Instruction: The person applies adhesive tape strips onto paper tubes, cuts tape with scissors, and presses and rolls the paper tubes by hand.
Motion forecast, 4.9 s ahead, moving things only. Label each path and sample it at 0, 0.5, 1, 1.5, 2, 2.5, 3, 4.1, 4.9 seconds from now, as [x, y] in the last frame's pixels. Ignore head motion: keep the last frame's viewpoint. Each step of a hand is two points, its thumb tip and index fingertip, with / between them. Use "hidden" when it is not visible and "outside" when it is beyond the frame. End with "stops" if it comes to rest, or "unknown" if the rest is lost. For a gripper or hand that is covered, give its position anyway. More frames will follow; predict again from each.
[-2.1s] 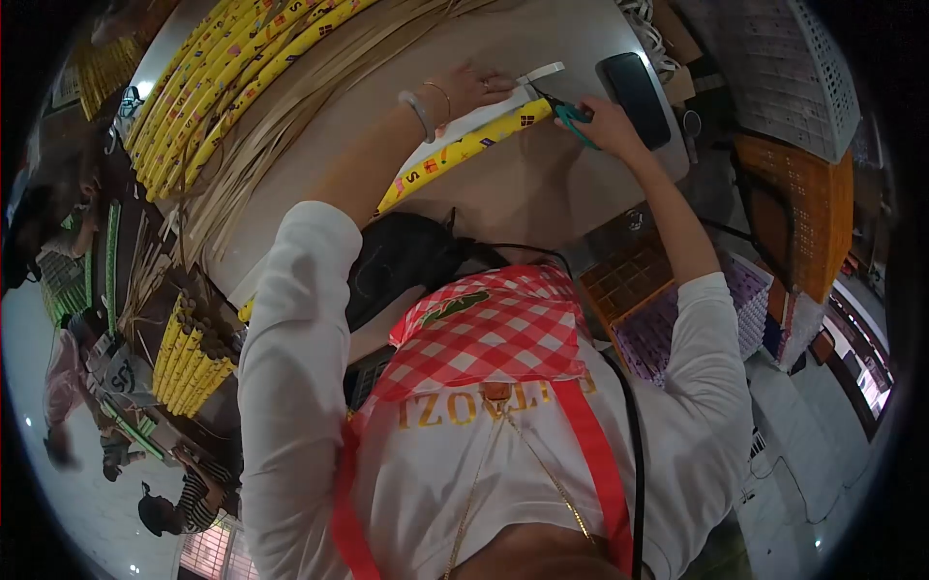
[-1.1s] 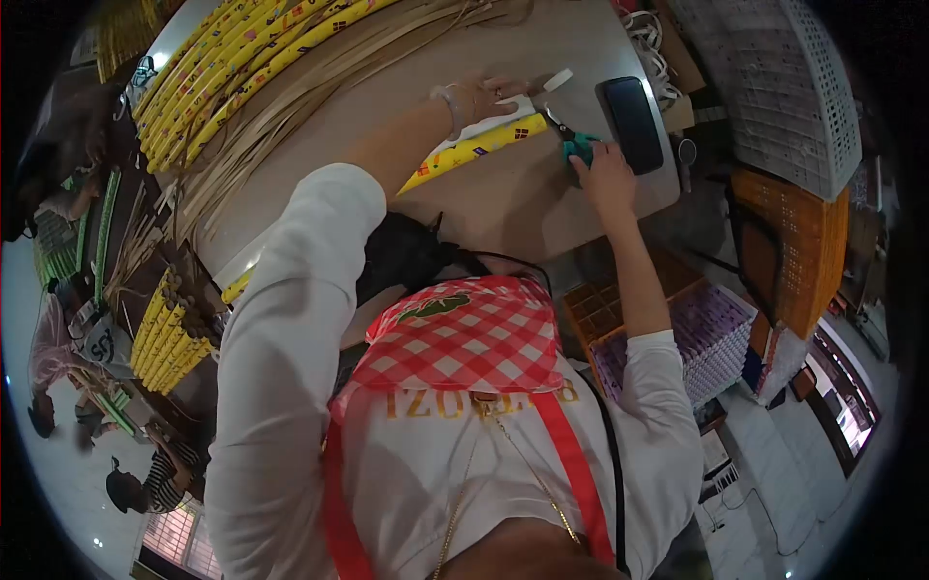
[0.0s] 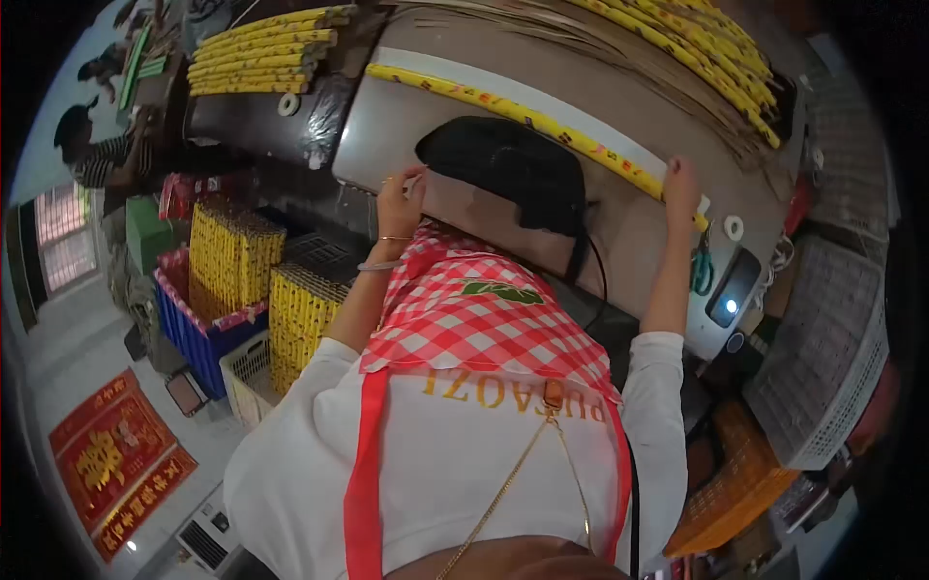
yellow patterned paper tube with white flap: [569, 135] [532, 117] stops
left hand: [420, 179]/[418, 168] [91, 243]/[115, 267] [113, 170]/[110, 197] [127, 144]/[128, 163] [128, 153]/[134, 165] [164, 142]/[180, 144] [350, 72]/[351, 71] [362, 87]/[363, 80] [359, 86]/[360, 79]
right hand: [671, 160]/[674, 162] [579, 165]/[580, 169] [393, 111]/[402, 112] [419, 140]/[428, 143] [418, 135]/[426, 136] [411, 120]/[420, 120] [402, 54]/[413, 44] [72, 204]/[109, 200] [64, 178]/[100, 178]

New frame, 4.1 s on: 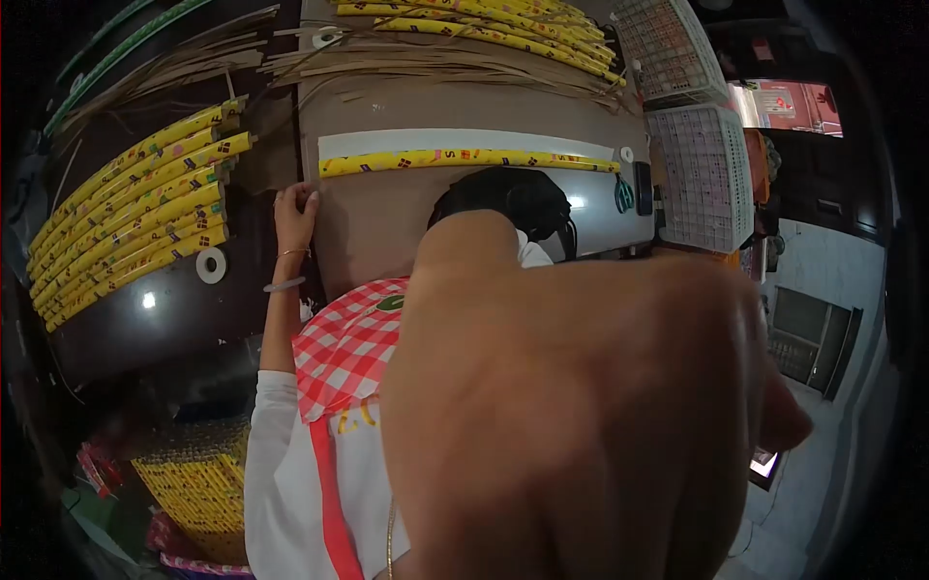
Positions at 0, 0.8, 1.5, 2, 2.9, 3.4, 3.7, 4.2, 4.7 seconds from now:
left hand: [314, 195]/[306, 187] [314, 195]/[306, 187] [305, 166]/[303, 163] [318, 148]/[316, 149] stops
right hand: [712, 560]/[625, 513] outside/[608, 547] [347, 126]/[346, 115] [324, 137]/[322, 129] [321, 145]/[324, 140] [322, 148]/[324, 143] [322, 144]/[324, 140] [318, 141]/[332, 136] [325, 142]/[332, 138]

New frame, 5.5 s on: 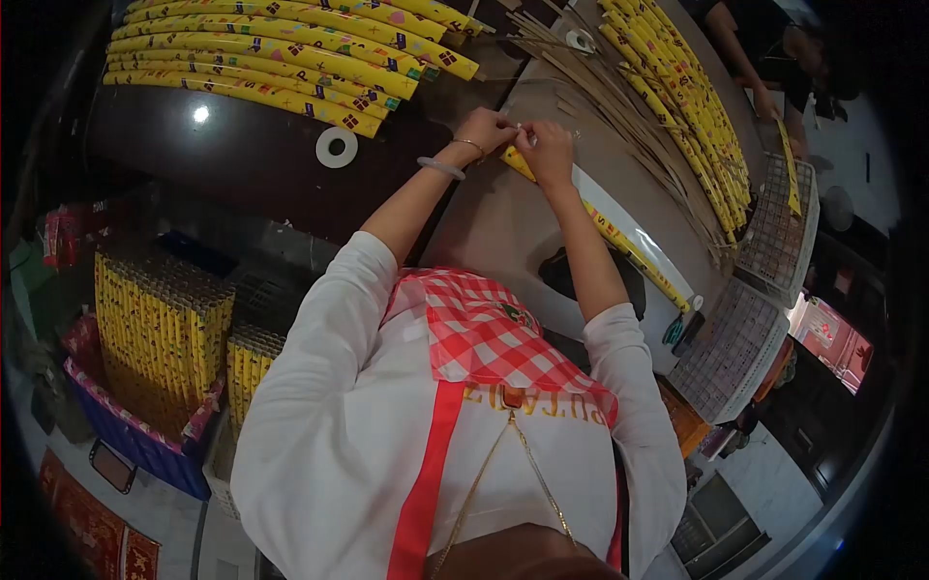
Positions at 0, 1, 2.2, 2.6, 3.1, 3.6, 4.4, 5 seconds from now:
white tape backing strip: hidden [524, 133] [610, 190] [610, 190] [610, 190] [610, 190] [606, 206] hidden
right hand: [523, 132]/[526, 132] [531, 132]/[537, 132] [546, 173]/[546, 162] [540, 165]/[541, 154] [538, 164]/[539, 159] [538, 165]/[538, 161] [549, 178]/[550, 169] [612, 169]/[613, 161]

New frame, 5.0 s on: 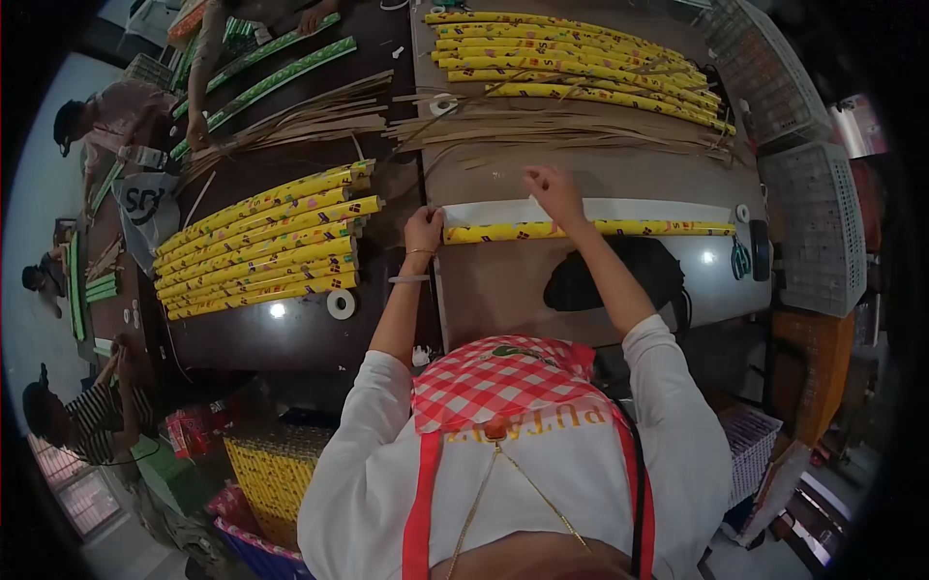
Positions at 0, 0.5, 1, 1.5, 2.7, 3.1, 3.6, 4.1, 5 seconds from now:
thin brown strip: hidden [555, 132] [562, 128] [603, 93] [571, 271] [555, 268] [524, 216] [521, 208] [526, 205]
left hand: [439, 208]/[434, 210] [427, 212]/[432, 212] [442, 222]/[438, 214] [523, 204]/[529, 190] [469, 303]/[490, 300] [452, 289]/[465, 289] [431, 229]/[432, 224] [441, 213]/[424, 208] [442, 213]/[432, 211]
right hand: [528, 181]/[527, 173] [546, 148]/[549, 140] [562, 137]/[565, 141] [609, 92]/[601, 82] [566, 268]/[574, 284] [554, 254]/[565, 276] [515, 213]/[520, 213] [517, 205]/[530, 210] [521, 204]/[534, 207]

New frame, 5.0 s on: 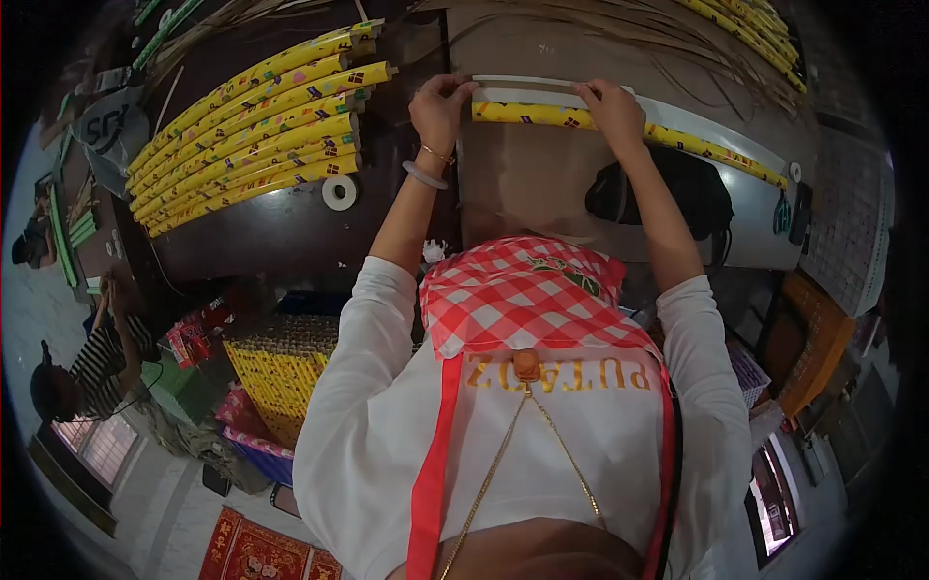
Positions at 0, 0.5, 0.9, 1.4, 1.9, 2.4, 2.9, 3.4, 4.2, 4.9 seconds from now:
yellow patterned paper tube with white flap: [652, 132] [652, 132] [652, 133] [652, 131] [650, 131] [650, 131] [649, 130] [650, 132] [658, 136] [672, 145]
thin brown strip: [581, 91] [580, 92] [579, 93] [579, 93] [578, 92] [579, 92] [577, 92] [576, 91] [625, 103] [642, 115]
left hand: [472, 85]/[458, 82] [477, 84]/[447, 77] [476, 84]/[447, 76] [478, 85]/[449, 77] [478, 85]/[449, 76] [477, 86]/[450, 78] [479, 86]/[448, 74] [479, 86]/[445, 72] [476, 86]/[447, 70] [497, 102]/[495, 87]
right hand: [574, 88]/[587, 94] [573, 88]/[588, 94] [575, 87]/[588, 94] [574, 85]/[588, 91] [574, 86]/[586, 92] [571, 86]/[584, 91] [571, 85]/[590, 96] [574, 85]/[590, 90] [543, 106]/[550, 94] [560, 109]/[566, 102]

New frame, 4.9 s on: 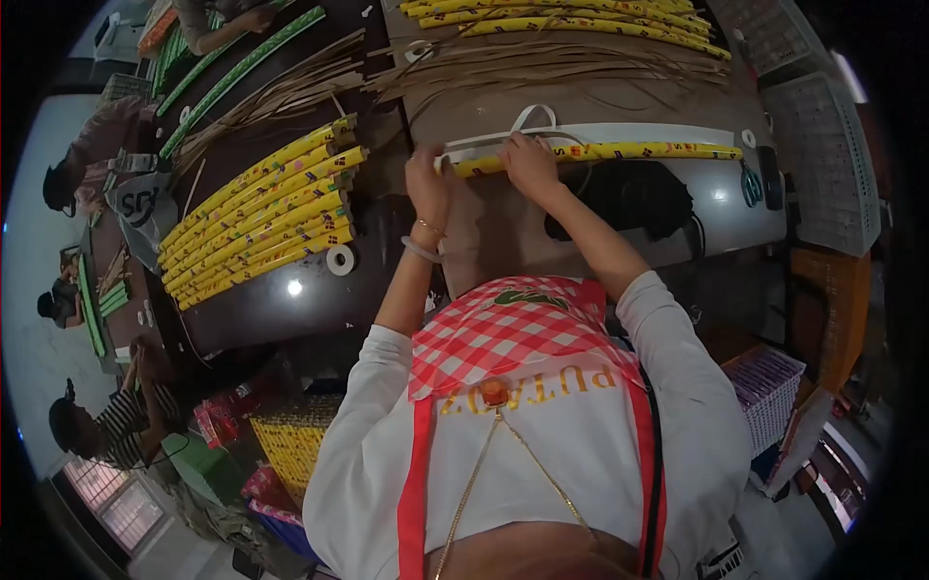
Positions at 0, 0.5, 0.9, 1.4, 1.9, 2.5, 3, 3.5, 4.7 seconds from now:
thin brown strip: [566, 136] [559, 135] [552, 136] [554, 145] [564, 141] [574, 138] [598, 134] stops
white tape backing strip: [537, 107] [535, 114] [526, 116] [629, 111] [658, 106] [707, 101] stops
left hand: [445, 161]/[441, 148] [498, 158]/[492, 155] [487, 145]/[479, 142] stops
right hand: [501, 155]/[506, 148] [544, 102]/[541, 97] [518, 110]/[514, 111] [652, 107]/[646, 101] [746, 121]/[743, 111] [573, 139]/[577, 139] [632, 133]/[634, 138] [631, 131]/[634, 133] [613, 119]/[612, 118]

